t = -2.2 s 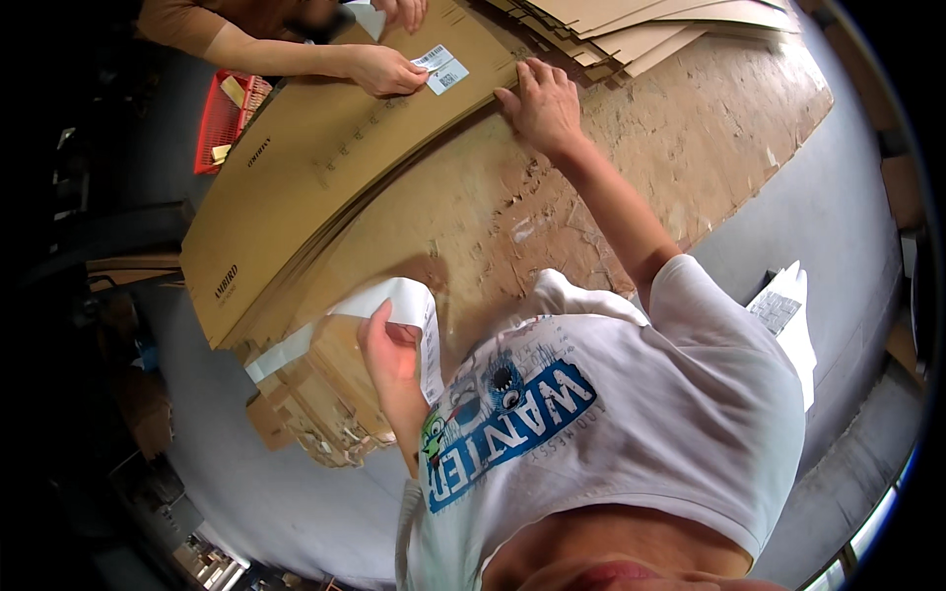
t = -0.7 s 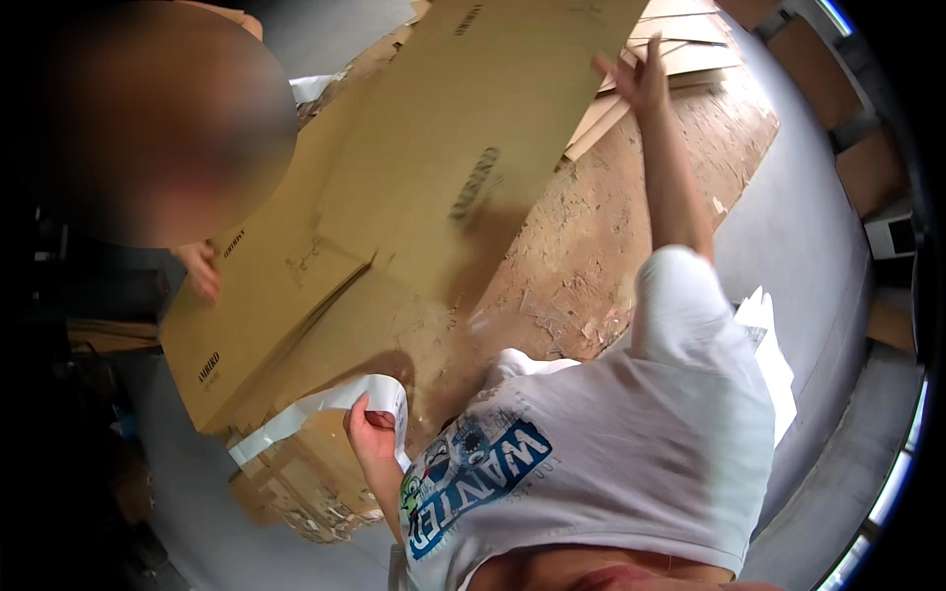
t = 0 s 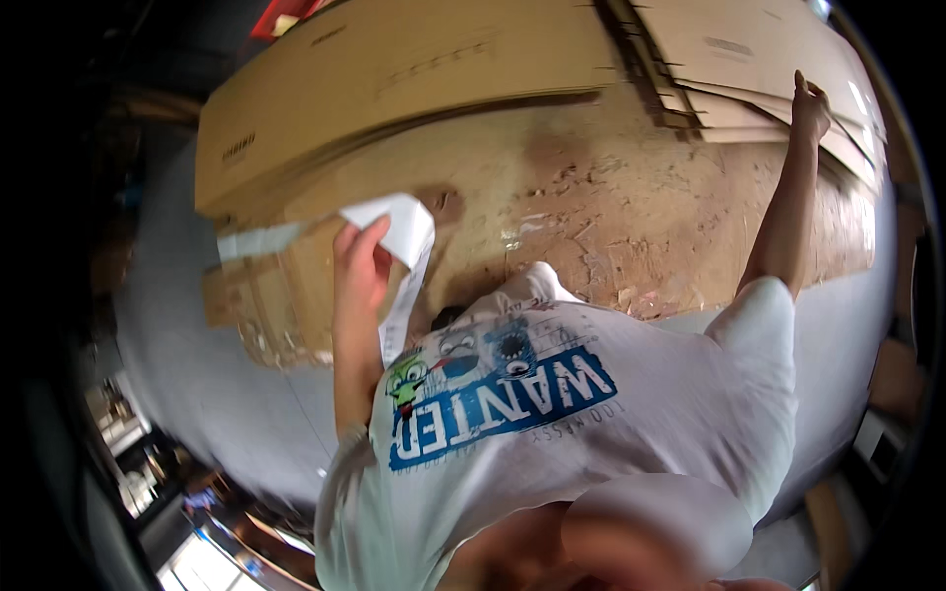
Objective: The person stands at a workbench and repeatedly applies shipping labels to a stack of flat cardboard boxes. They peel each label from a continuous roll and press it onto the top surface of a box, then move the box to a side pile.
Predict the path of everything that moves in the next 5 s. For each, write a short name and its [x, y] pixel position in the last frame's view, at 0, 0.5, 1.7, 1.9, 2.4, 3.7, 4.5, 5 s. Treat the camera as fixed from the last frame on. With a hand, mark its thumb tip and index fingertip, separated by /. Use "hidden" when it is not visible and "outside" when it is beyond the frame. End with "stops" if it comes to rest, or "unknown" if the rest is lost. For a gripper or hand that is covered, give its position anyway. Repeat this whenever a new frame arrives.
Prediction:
long white label strip: [399, 217] [344, 232] [388, 209] [389, 209] [386, 224] [377, 265] [374, 228] [382, 222]
flat brown cardboard box: [761, 52] [740, 40] [740, 40] [740, 40] hidden hidden hidden hidden
white QR code label: hidden [373, 251] [543, 50] [543, 52] [549, 53] hidden hidden hidden
white QR code label: hidden hidden hidden hidden hidden [382, 288] [535, 49] [535, 57]
left hand: [384, 214]/[388, 203] [327, 223]/[334, 212] [371, 204]/[370, 204] [370, 203]/[371, 202] [366, 215]/[366, 218] [374, 253]/[386, 247] [368, 233]/[382, 226] [372, 224]/[386, 215]
right hand: [790, 74]/[794, 86] [383, 256]/[360, 221] [545, 44]/[560, 44] [549, 45]/[569, 45] [573, 37]/[596, 39] [398, 266]/[387, 247] [545, 43]/[555, 36] [541, 53]/[555, 46]

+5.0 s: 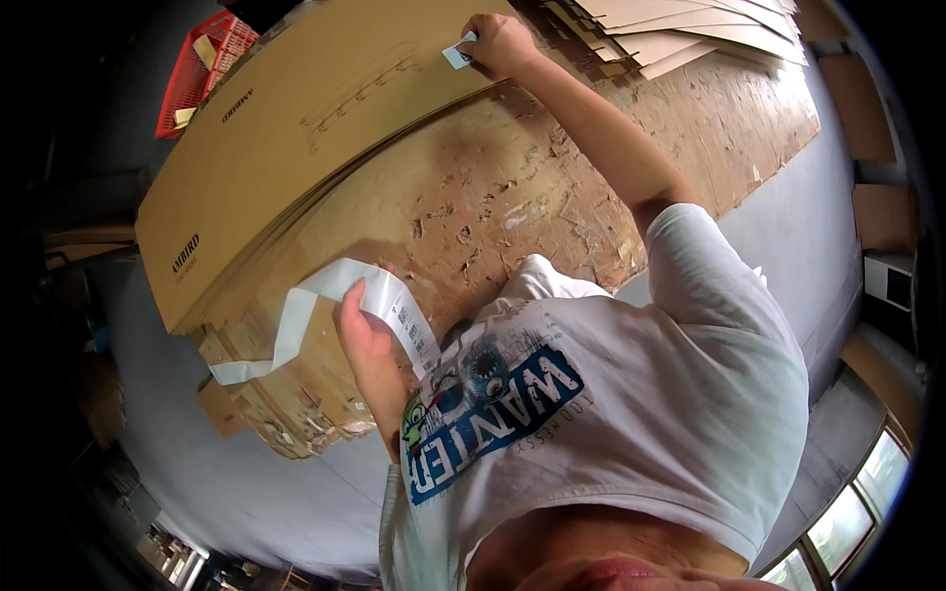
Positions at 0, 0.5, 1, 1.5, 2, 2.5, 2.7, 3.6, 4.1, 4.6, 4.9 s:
long white label strip: [367, 278] [366, 288] [377, 281] [374, 273] [366, 270] [364, 282] [381, 286] [340, 276] [365, 246] [343, 262] [351, 258]
flat brown cardboard box: [303, 126] [303, 126] [303, 126] [303, 126] [313, 123] [351, 78] [561, 8] outside stops
white QR code label: [461, 53] [467, 52] [467, 52] [467, 52] [467, 52] outside hidden hidden hidden hidden hidden
white QR code label: hidden hidden hidden hidden hidden hidden hidden [411, 330] [445, 302] [456, 47] [454, 53]
left hand: [359, 284]/[366, 270] [358, 292]/[352, 284] [371, 283]/[369, 278] [372, 280]/[371, 273] [360, 275]/[359, 267] [364, 276]/[362, 270] [378, 278]/[376, 274] [326, 268]/[326, 251] [355, 257]/[350, 244] [340, 269]/[336, 262] [344, 263]/[342, 256]
right hand: [458, 49]/[468, 38] [517, 43]/[537, 35] [514, 51]/[541, 39] [531, 46]/[546, 46] [541, 41]/[556, 42] outside [779, 8]/outside [422, 302]/[371, 260] [438, 235]/[427, 228] [457, 39]/[465, 32] [454, 45]/[463, 34]

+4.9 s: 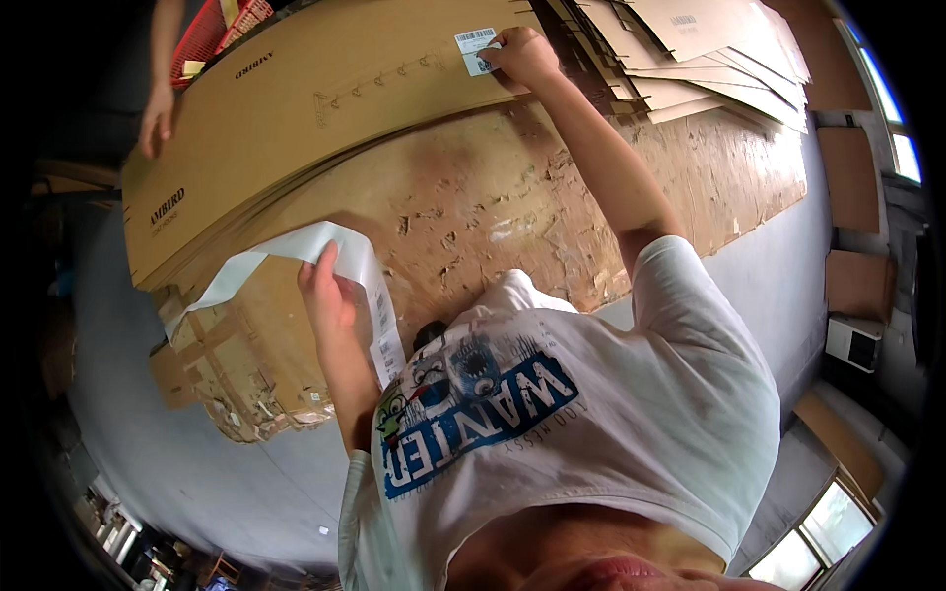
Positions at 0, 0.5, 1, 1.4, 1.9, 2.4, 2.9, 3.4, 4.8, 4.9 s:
long white label strip: [337, 241] [325, 271] [335, 324] [349, 292] [336, 263] [345, 259] [344, 256] [340, 266] stops
flat brown cardboard box: hidden hidden hidden [316, 106] [316, 106] [316, 106] [316, 106] [316, 106] [395, 43] [484, 22]
white QR code label: hidden hidden [383, 327] [391, 316] [484, 69] [485, 61] [490, 61] [490, 61] [559, 6] outside
left hand: [329, 244]/[328, 236] [308, 271]/[308, 258] [328, 317]/[336, 299] [356, 296]/[365, 286] [323, 265]/[323, 257] [334, 257]/[339, 249] [330, 258]/[336, 252] [329, 268]/[335, 261] [324, 268]/[320, 260] [330, 267]/[326, 260]
right hand: [481, 54]/[491, 45] [451, 124]/[456, 111] [390, 333]/[356, 299] [400, 307]/[392, 300] [491, 62]/[499, 61] [488, 55]/[507, 52] [539, 56]/[566, 47] [544, 66]/[568, 64] outside/[635, 5] outside/[724, 7]

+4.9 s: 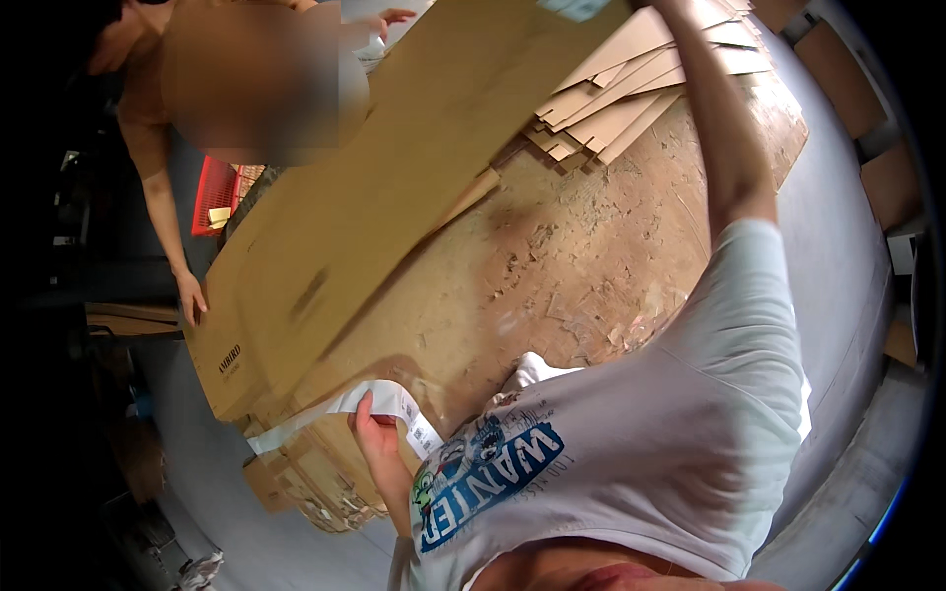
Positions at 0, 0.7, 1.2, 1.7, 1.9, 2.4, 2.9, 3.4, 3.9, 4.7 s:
long white label strip: [378, 393] [395, 394] [371, 370] [350, 395] [363, 427] [388, 419] [404, 401] [404, 384] [403, 384] [381, 420]
flat brown cardboard box: [396, 165] [653, 102] [552, 59] stops
white QR code label: [576, 7] [751, 41] hidden hidden hidden hidden hidden hidden hidden hidden
white QR code label: hidden hidden hidden [387, 434] [394, 453] [397, 443] [441, 190] [422, 192] [423, 191] [401, 226]
left hand: [368, 394]/[365, 388] [383, 394]/[376, 384] [363, 378]/[362, 361] [364, 405]/[365, 388] [381, 422]/[381, 415] [387, 419]/[390, 415] [397, 404]/[397, 395] [402, 386]/[404, 380] [400, 388]/[401, 378] [383, 419]/[382, 411]
right hand: outside [677, 165]/[690, 180] [533, 149]/[541, 141] [411, 398]/[376, 379] [411, 416]/[384, 404] [414, 393]/[405, 389] [447, 173]/[459, 167] [427, 178]/[443, 170] [430, 178]/[443, 166] [431, 287]/[416, 280]

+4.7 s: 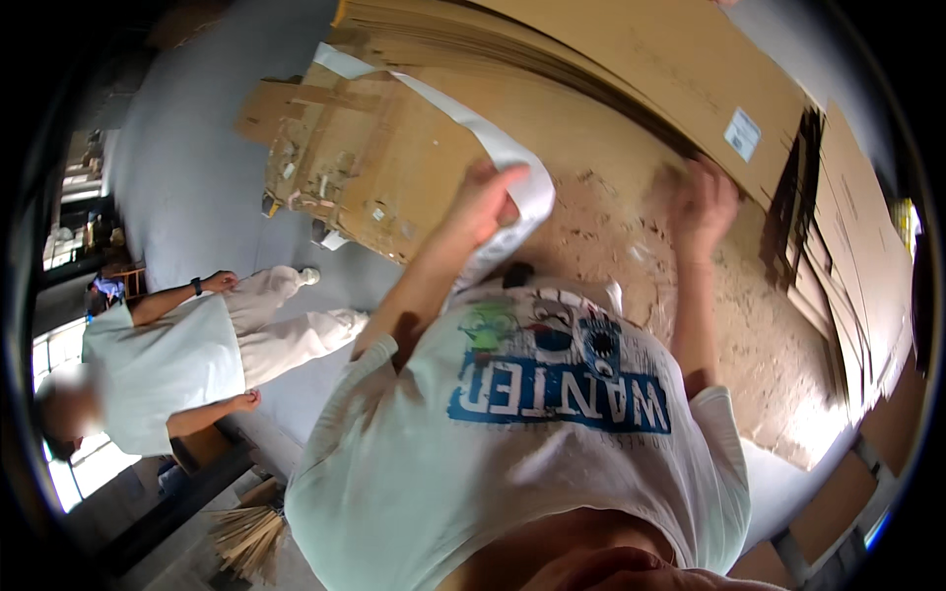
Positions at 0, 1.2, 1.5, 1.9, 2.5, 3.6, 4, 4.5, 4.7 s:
long white label strip: [520, 165] [568, 172] [566, 163] [541, 163] [520, 161] stops
white QR code label: hidden [569, 213] [576, 191] [610, 178] [740, 149] stops
left hand: [527, 168]/[530, 163] [564, 169]/[574, 180] [569, 170]/[575, 176] [532, 153]/[536, 150] [515, 148]/[516, 146] [519, 149]/[523, 150] [520, 148]/[525, 148] [520, 146]/[525, 144] [512, 150]/[518, 145]
right hand: [684, 177]/[689, 161] [596, 221]/[594, 188] [596, 207]/[598, 190] [660, 185]/[664, 176] [746, 149]/[753, 153] [759, 152]/[755, 161] [752, 154]/[758, 163] [744, 163]/[766, 164] [720, 163]/[736, 156]

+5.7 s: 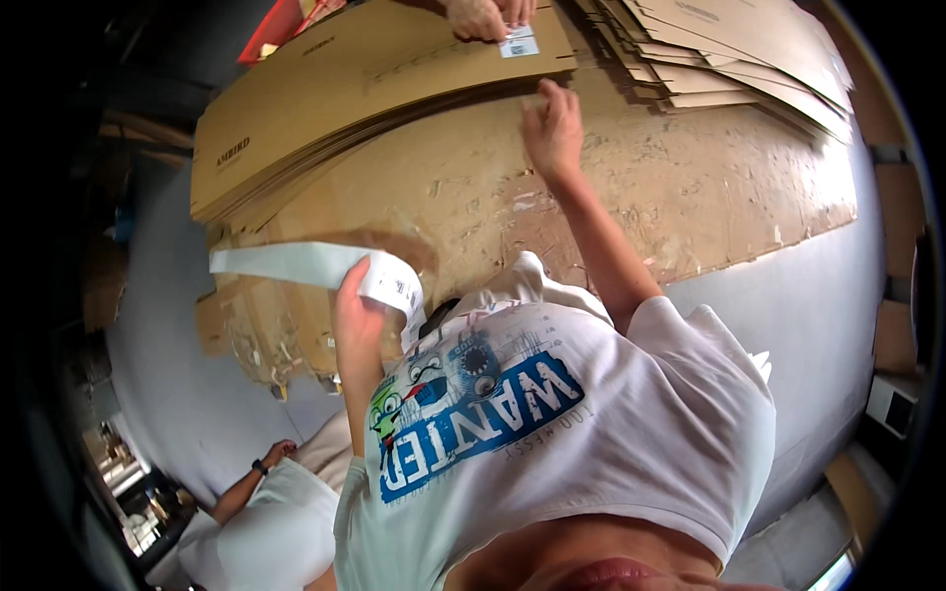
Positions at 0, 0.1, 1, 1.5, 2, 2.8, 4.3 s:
long white label strip: [375, 269] [379, 269] [386, 236] [370, 235] [372, 242] [397, 245] [351, 202]
flat brown cardboard box: [377, 74] [377, 74] [377, 74] [372, 81] outside outside outside
white QR code label: [519, 49] [519, 49] [519, 49] [573, 69] outside [809, 28] hidden
left hand: [363, 257]/[376, 249] [365, 258]/[379, 249] [390, 234]/[389, 228] [378, 236]/[382, 229] [365, 232]/[364, 226] [397, 235]/[389, 228] [347, 201]/[362, 191]
right hand: [521, 107]/[546, 83] [546, 87]/[574, 68] [577, 68]/[592, 69] [535, 84]/[518, 105] outside outside [399, 221]/[372, 190]

